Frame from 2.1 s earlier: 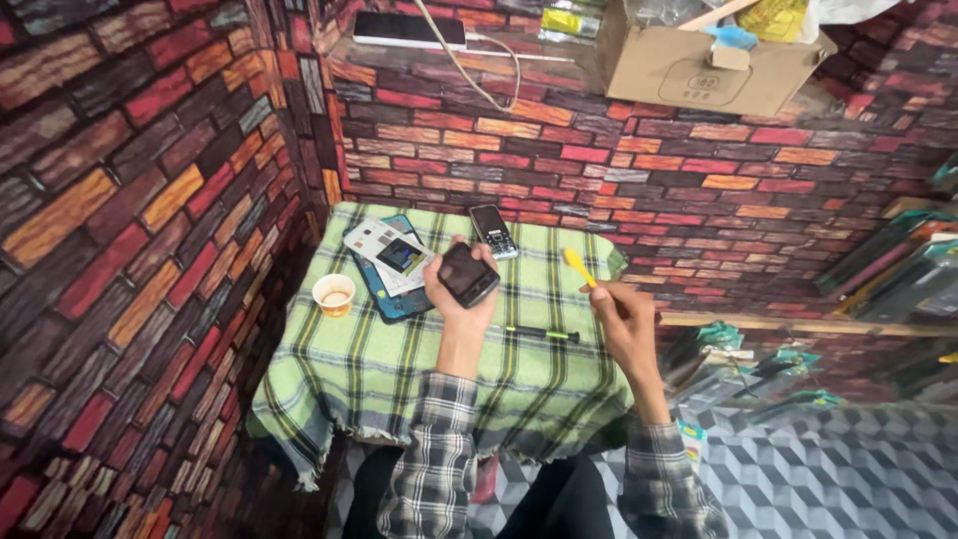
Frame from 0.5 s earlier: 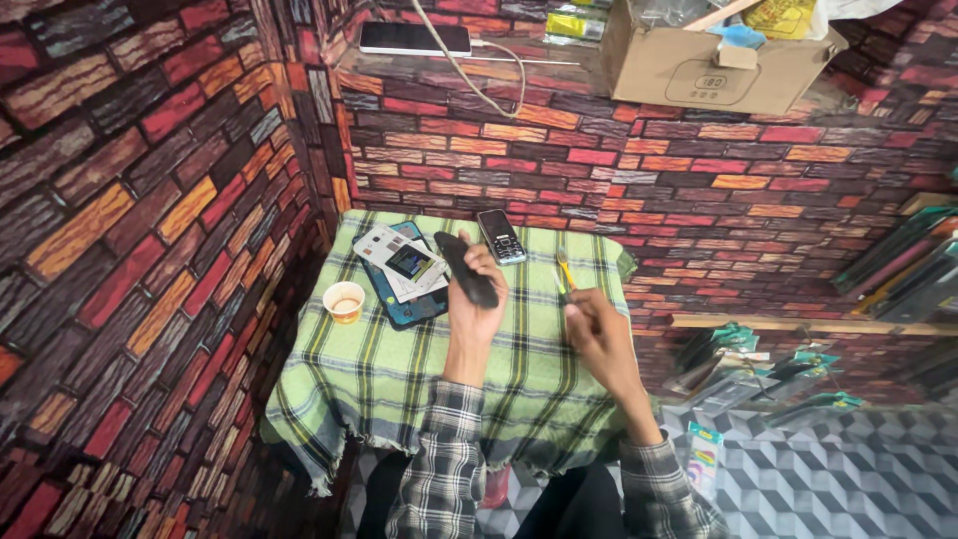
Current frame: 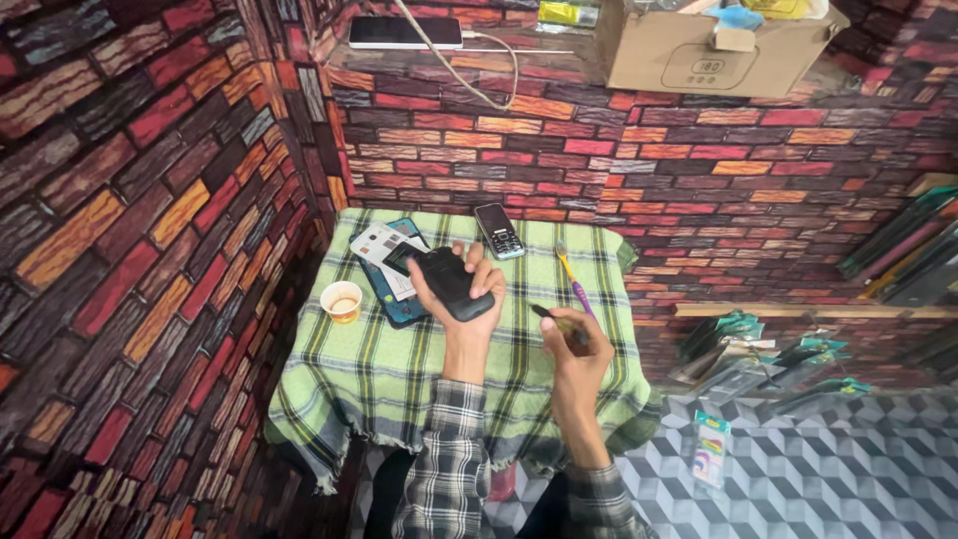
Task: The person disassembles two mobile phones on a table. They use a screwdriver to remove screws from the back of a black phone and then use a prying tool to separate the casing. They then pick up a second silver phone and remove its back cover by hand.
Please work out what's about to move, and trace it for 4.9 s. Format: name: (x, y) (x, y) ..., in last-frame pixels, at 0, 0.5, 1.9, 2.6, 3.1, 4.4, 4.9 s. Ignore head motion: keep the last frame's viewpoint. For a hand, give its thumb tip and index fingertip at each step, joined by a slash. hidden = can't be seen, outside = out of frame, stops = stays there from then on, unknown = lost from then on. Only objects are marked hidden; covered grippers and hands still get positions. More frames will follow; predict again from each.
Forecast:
black smartphone: (454, 283) (464, 287) (496, 297) (510, 303) stops
green and black screwdriver: (557, 322) (532, 341) (562, 342) (567, 337) stops
left hand: (407, 258)/(456, 255) (427, 265)/(441, 236) (492, 251)/(492, 250) (519, 257)/(527, 268) stops
right hand: (546, 324)/(553, 319) (528, 344)/(524, 320) (541, 335)/(528, 313) (542, 332)/(529, 321) stops

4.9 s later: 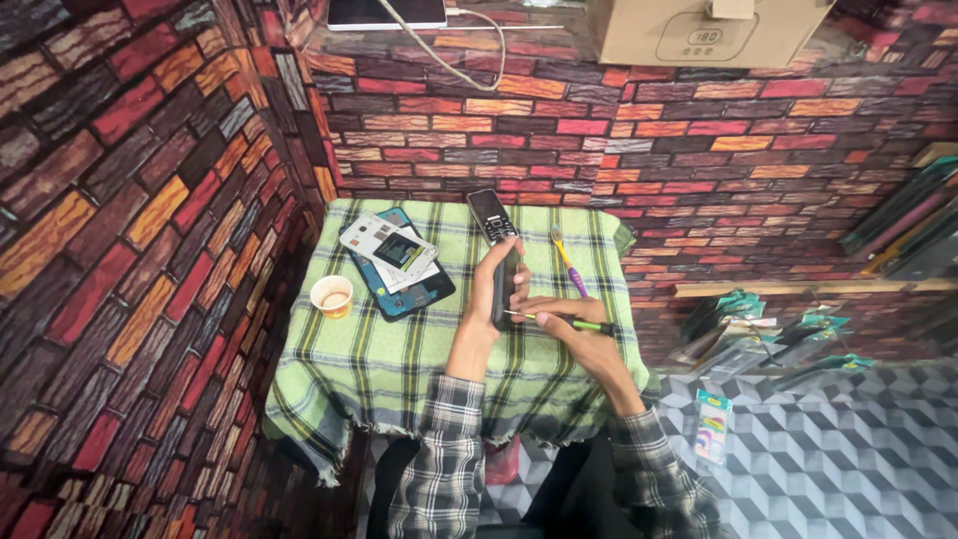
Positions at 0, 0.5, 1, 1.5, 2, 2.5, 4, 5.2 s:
black smartphone: (504, 289) (504, 286) (505, 286) (504, 285) (505, 288) (507, 289) (497, 282) (486, 298)
green and black screwdriver: (564, 320) (563, 317) (564, 320) (562, 317) (563, 323) (565, 322) (591, 320) (603, 313)
left hand: (509, 238)/(521, 250) (508, 239)/(519, 251) (507, 236)/(520, 250) (507, 238)/(519, 251) (512, 238)/(519, 252) (520, 241)/(520, 255) (475, 229)/(520, 243) (451, 247)/(514, 258)
right hand: (538, 315)/(522, 312) (539, 312)/(524, 306) (539, 316)/(521, 312) (539, 313)/(525, 306) (537, 320)/(521, 315) (539, 317)/(523, 314) (571, 309)/(552, 305) (590, 301)/(573, 293)

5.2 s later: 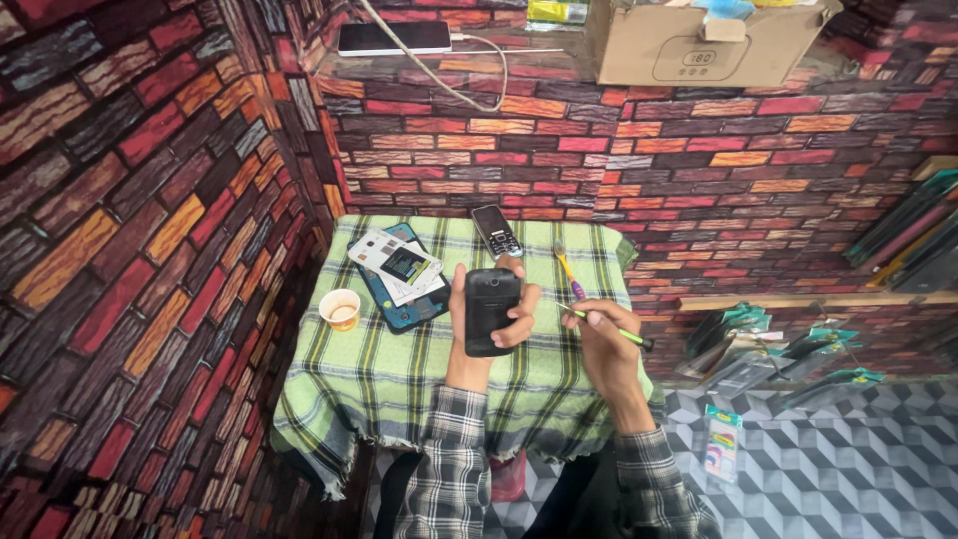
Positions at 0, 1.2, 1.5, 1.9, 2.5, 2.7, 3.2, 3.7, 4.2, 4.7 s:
black smartphone: (491, 311) (496, 331) (498, 333) (499, 334) (540, 326) (542, 321) (545, 320) (540, 323) (522, 309) (500, 304)
green and black screwdriver: (606, 326) (606, 328) (607, 326) (607, 326) (624, 323) (623, 336) (581, 378) (578, 380) (606, 358) (591, 308)
left hand: (457, 262)/(518, 273) (463, 298)/(531, 313) (465, 306)/(534, 320) (486, 359)/(527, 294) (522, 356)/(560, 323) (533, 352)/(554, 322) (536, 357)/(554, 323) (532, 358)/(551, 327) (542, 293)/(533, 269) (477, 257)/(493, 261)
right hand: (594, 315)/(577, 306) (593, 320)/(577, 310) (593, 319)/(576, 309) (592, 318)/(575, 308) (599, 305)/(595, 287) (596, 319)/(596, 301) (554, 363)/(557, 349) (557, 367)/(556, 356) (576, 335)/(584, 318) (565, 318)/(577, 336)

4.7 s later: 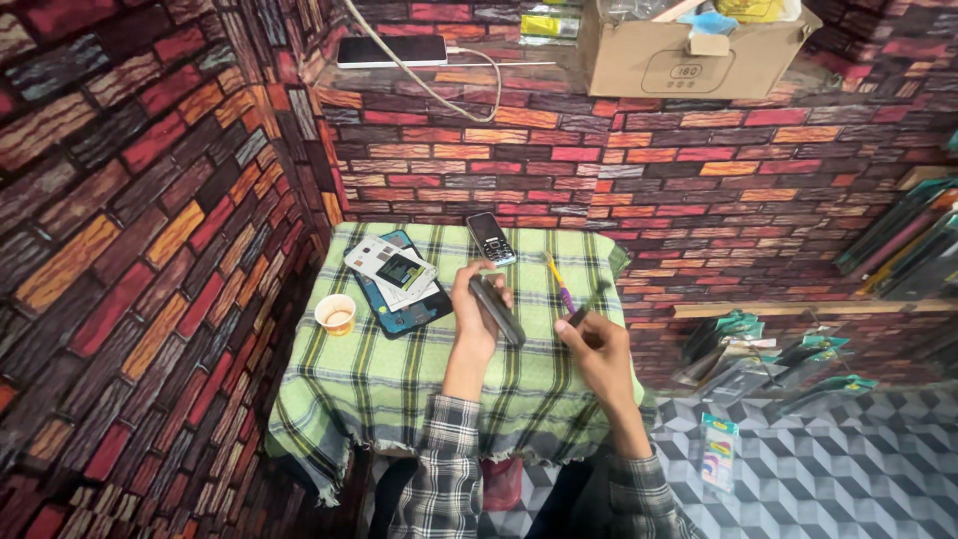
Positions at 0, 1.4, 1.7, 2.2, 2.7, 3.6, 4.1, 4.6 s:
yellow and purple toothbrush: (566, 296) (552, 297) (539, 305) (542, 305) (543, 391) (551, 395) (546, 395) (525, 411)
green and black screwdriver: (584, 311) (539, 292) stops
left hand: (475, 264)/(490, 268) (475, 274)/(480, 280) stops
right hand: (560, 324)/(572, 342) (554, 308)/(561, 298) (546, 306)/(546, 308) (543, 312)/(535, 304) (542, 410)/(545, 400) (550, 414)/(553, 405) (546, 411)/(549, 399) (536, 419)/(536, 410)

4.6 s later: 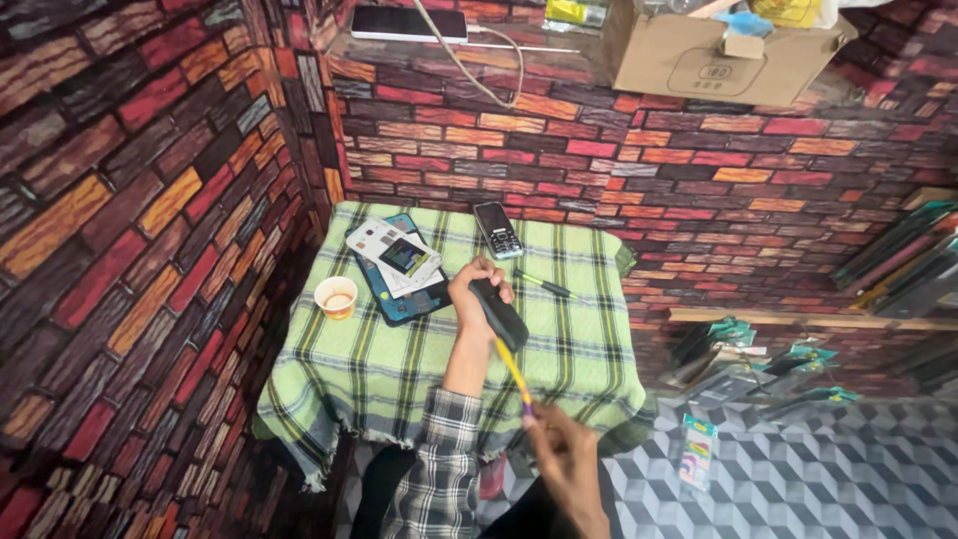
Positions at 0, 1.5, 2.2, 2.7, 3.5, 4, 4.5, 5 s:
black smartphone: (498, 313) (490, 310) (560, 259) (560, 245) (560, 259) stops
yellow and purple toothbrush: (528, 407) (527, 349) (621, 263) (590, 253) (592, 246) (534, 292) (597, 242) (575, 242)
green and black screwdriver: (548, 286) (548, 286) (548, 286) (548, 286) (548, 286) (529, 296) hidden hidden
left hand: (483, 269)/(487, 273) (471, 262)/(486, 270) (468, 256)/(489, 248) (461, 257)/(486, 254) (468, 257)/(490, 255) (460, 259)/(483, 259) stops
right hand: (535, 415)/(536, 405) (507, 355)/(524, 335) (592, 269)/(594, 281) (574, 257)/(585, 260) (595, 255)/(596, 248) (536, 302)/(542, 293) (589, 251)/(598, 247) (575, 256)/(582, 240)

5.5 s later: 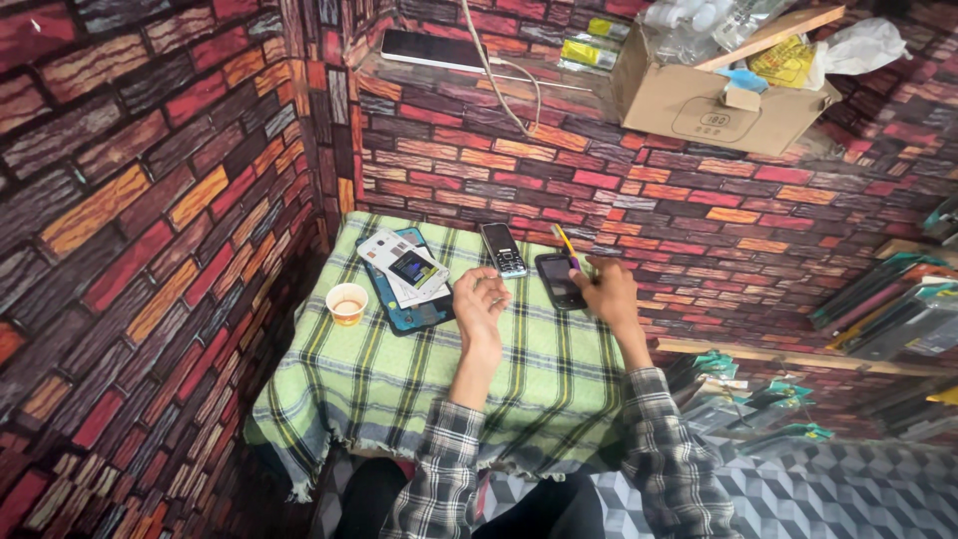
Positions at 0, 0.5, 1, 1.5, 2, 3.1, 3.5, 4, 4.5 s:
silver and black keypad phone: (503, 250) (503, 250) (501, 247) (512, 288) (513, 299) (507, 301) (506, 299) (517, 296) (522, 290)
left hand: (468, 275)/(490, 275) (475, 276)/(493, 276) (483, 274)/(493, 275) (497, 275)/(489, 265) (506, 293)/(500, 260) (514, 316)/(497, 266) (518, 325)/(497, 263) (520, 316)/(498, 269) (514, 306)/(502, 277)
right hand: (572, 272)/(589, 259) (522, 261)/(532, 245) (507, 266)/(517, 248) (523, 307)/(524, 294) (523, 330)/(520, 306) (519, 337)/(520, 308) (521, 342)/(522, 308) (521, 336)/(524, 304) (531, 326)/(529, 316)

